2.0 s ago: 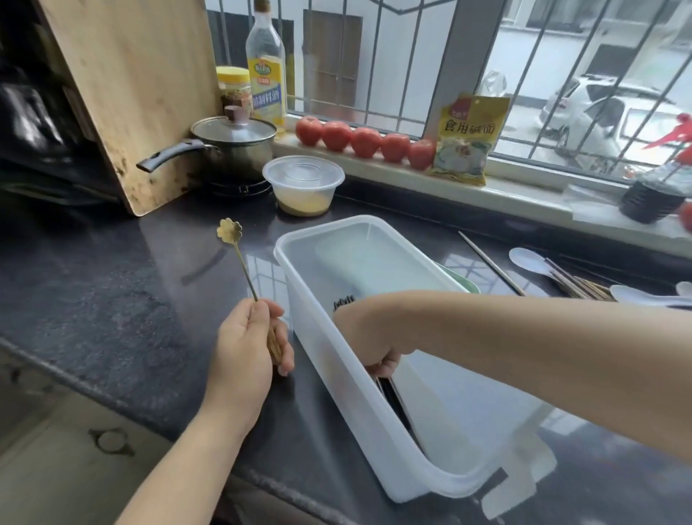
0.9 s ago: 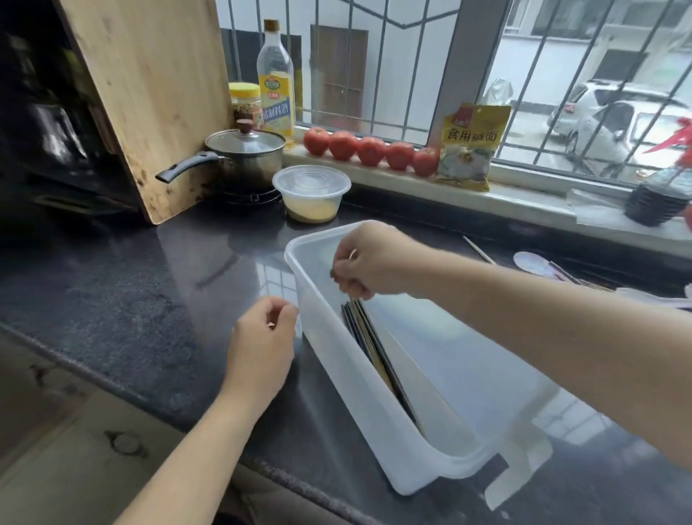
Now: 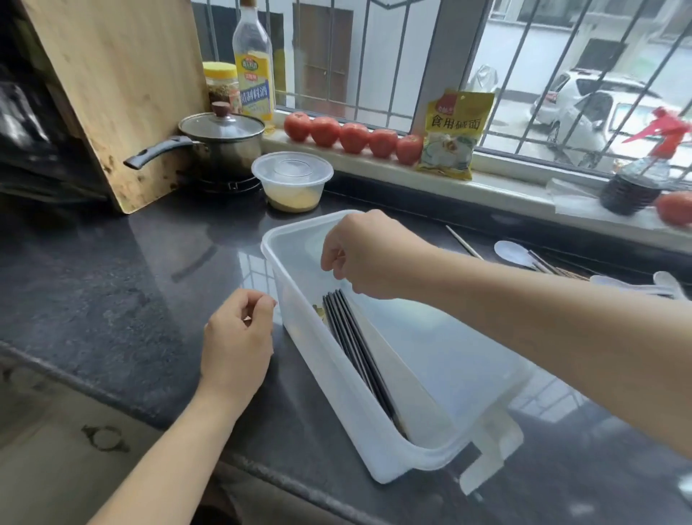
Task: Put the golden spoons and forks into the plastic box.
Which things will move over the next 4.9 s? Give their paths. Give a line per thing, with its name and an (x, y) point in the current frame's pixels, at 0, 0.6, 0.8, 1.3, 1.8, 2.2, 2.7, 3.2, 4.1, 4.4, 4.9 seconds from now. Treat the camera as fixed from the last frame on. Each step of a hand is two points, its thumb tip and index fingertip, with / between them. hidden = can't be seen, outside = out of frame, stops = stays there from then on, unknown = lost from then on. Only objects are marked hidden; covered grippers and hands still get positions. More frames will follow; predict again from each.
small white-handled fork: hidden hidden hidden hidden hidden outside (675, 317) (636, 332) stops
left hand: (262, 298)/(274, 313) outside outside (623, 352)/(648, 354) (610, 346)/(635, 347) (611, 344)/(637, 346) (664, 345)/(667, 372) (628, 339)/(652, 353) (630, 339)/(659, 346) stops
right hand: (360, 259)/(335, 267) (665, 308)/(649, 307) outside outside outside outside (681, 349)/(672, 341) outside outside outside outside

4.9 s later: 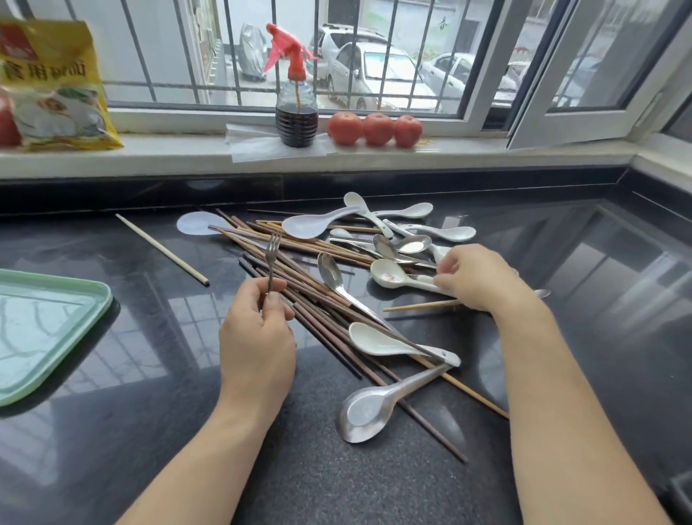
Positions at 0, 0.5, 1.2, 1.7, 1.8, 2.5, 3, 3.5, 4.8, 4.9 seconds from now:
small white-handled fork: (269, 279) (270, 278) (272, 279) (228, 236) (18, 37) outside outside outside outside outside
small white-handled fork: hidden (465, 279) (460, 228) (305, 212) (259, 229) outside outside outside outside outside
light wooden chopstick: (449, 303) (472, 332) stops
left hand: (272, 289)/(292, 286) (271, 289)/(291, 287) (274, 289)/(293, 286) (241, 265)/(267, 254) (109, 115)/(145, 94) outside outside outside outside outside
right hand: (439, 277)/(438, 281) (493, 270)/(468, 269) (471, 187)/(470, 202) (336, 189)/(339, 204) (246, 153)/(248, 163) outside outside outside outside outside

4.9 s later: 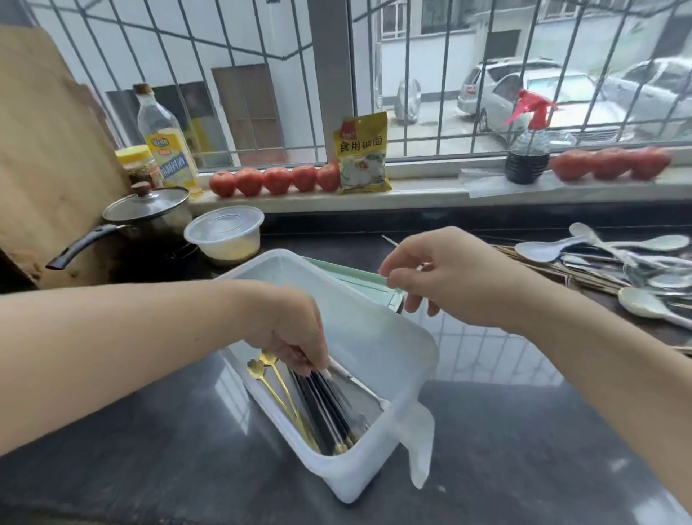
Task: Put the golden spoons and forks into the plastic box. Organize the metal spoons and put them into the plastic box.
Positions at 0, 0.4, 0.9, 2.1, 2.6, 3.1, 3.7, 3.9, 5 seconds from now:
small white-handled fork: (337, 388) (345, 389) (346, 370) stops
long metal spoon: hidden hidden hidden (629, 314) (569, 320) (563, 347) (543, 343) (539, 340) (561, 362)
metal soup spoon: (655, 416) (655, 416) (655, 416) (655, 416) (655, 416) (671, 413) (606, 282) (554, 323) (534, 366)
left hand: (319, 368)/(321, 362) (313, 338)/(319, 338) (357, 233)/(383, 248) (522, 342)/(550, 331) (518, 299)/(532, 300) (518, 303)/(538, 324) (505, 311)/(526, 305) (504, 314)/(524, 301) (539, 325)/(551, 316)
right hand: (388, 270)/(380, 278) (393, 260)/(382, 271) (408, 260)/(396, 271) (620, 329)/(633, 329) (549, 332)/(565, 358) outside/(670, 381) (601, 271)/(592, 273) (547, 305)/(542, 323) (543, 310)/(536, 304)

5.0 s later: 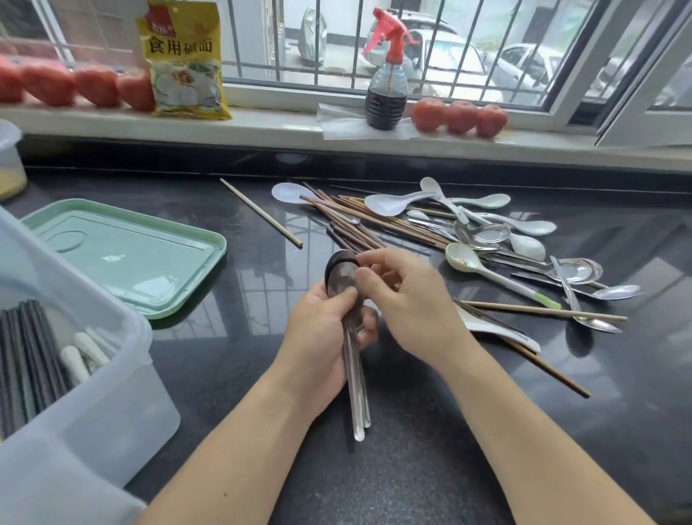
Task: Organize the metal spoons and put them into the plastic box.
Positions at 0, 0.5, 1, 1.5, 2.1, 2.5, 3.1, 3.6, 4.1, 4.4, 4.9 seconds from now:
long metal spoon: (349, 336) (359, 348) (342, 318) (365, 334) (349, 320) (346, 318) (350, 321) (352, 322) (352, 320) (351, 316) (355, 322)
metal soup spoon: (355, 330) (369, 332) (389, 302) (368, 331) (358, 318) (359, 313) (365, 317) (363, 318) (359, 313) (353, 306) (353, 316)
metal soup spoon: (562, 270) (562, 270) (562, 270) (562, 270) (562, 270) (562, 270) (581, 270) (626, 195) (426, 255) stops
metal soup spoon: (482, 234) (482, 234) (482, 234) (482, 234) (482, 234) (482, 234) (482, 234) (482, 234) (486, 235) (486, 229) (390, 309)
left hand: (358, 287)/(373, 275) (371, 299)/(391, 284) (343, 273)/(370, 267) (366, 288)/(392, 283) (342, 270)/(364, 274) (341, 269)/(363, 272) (346, 270)/(368, 274) (347, 271)/(372, 277) (344, 269)/(367, 273) (341, 264)/(362, 265) (351, 275)/(375, 277)
right hand: (361, 270)/(357, 262) (374, 262)/(369, 265) (416, 240)/(406, 244) (378, 263)/(370, 274) (398, 245)/(387, 260) (622, 260)/(624, 252) (598, 264)/(602, 271) (660, 224)/(628, 241) (507, 221)/(502, 236) (516, 219)/(512, 221) (398, 248)/(384, 243)

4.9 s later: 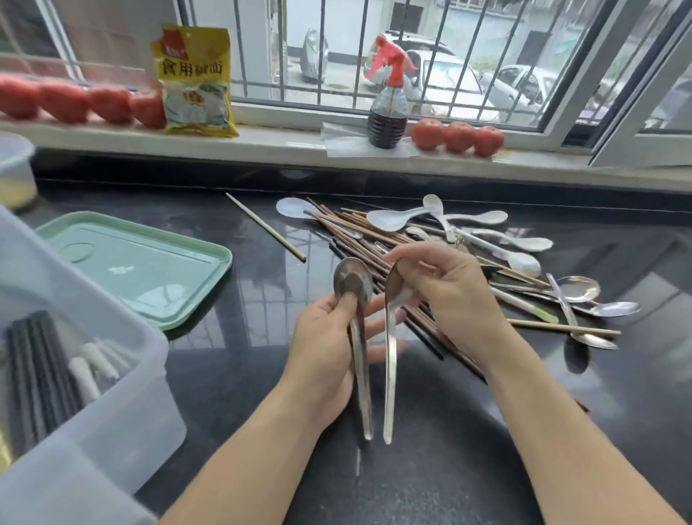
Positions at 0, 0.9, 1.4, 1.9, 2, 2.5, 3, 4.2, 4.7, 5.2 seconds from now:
long metal spoon: (358, 338) (387, 360) (375, 362) (359, 350) (366, 357) (367, 362) (362, 362) (365, 363) (366, 370) (365, 371)
metal soup spoon: (358, 332) (388, 356) (376, 357) (359, 345) (363, 351) (367, 357) (364, 357) (365, 358) (368, 366) (366, 367)
metal soup spoon: (393, 325) (392, 352) (381, 356) (398, 328) (404, 328) (370, 354) (370, 355) (367, 355) (370, 364) (369, 365)
metal soup spoon: (600, 311) (600, 311) (600, 311) (600, 311) (600, 311) (600, 311) (599, 313) (379, 346) (375, 362) (372, 361)
left hand: (354, 291)/(378, 293) (390, 312)/(411, 309) (390, 323)/(408, 316) (358, 296)/(385, 299) (371, 302)/(395, 306) (373, 306)/(396, 317) (375, 311)/(392, 323) (374, 300)/(403, 303) (372, 300)/(402, 307) (363, 294)/(401, 306)
right hand: (400, 265)/(387, 261) (387, 284)/(387, 278) (381, 287)/(384, 279) (419, 259)/(411, 257) (419, 261)/(413, 261) (392, 272)/(391, 308) (627, 303)/(639, 305) (389, 281)/(378, 264) (383, 291)/(380, 275) (386, 292)/(381, 284)

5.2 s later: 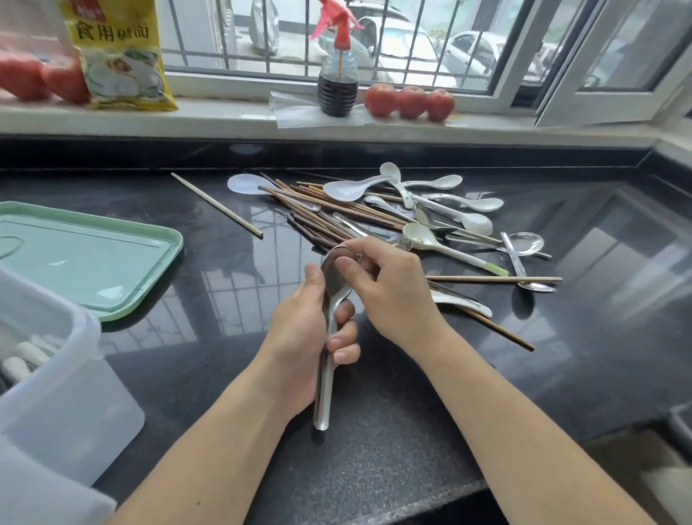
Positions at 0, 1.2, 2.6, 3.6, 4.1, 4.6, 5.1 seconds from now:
metal soup spoon: (329, 328) (329, 319) (322, 328) (329, 317) (320, 316) (323, 319) (333, 323)
metal soup spoon: (330, 323) (327, 315) (313, 327) (328, 312) (314, 311) (317, 316) (330, 320)
metal soup spoon: (520, 272) (372, 288) (327, 321) (329, 311) (321, 312) (325, 315) (336, 321)
metal soup spoon: (510, 245) (510, 245) (510, 245) (513, 233) (326, 303) (324, 311) (335, 317)
left hand: (318, 260)/(358, 270) (329, 265)/(351, 279) (314, 248)/(362, 296) (317, 257)/(349, 271) (301, 251)/(353, 270) (303, 250)/(351, 287) (334, 266)/(349, 275)
right hand: (342, 257)/(337, 250) (379, 228)/(381, 244) (324, 262)/(340, 297) (549, 211)/(531, 218) (335, 240)/(330, 242) stops

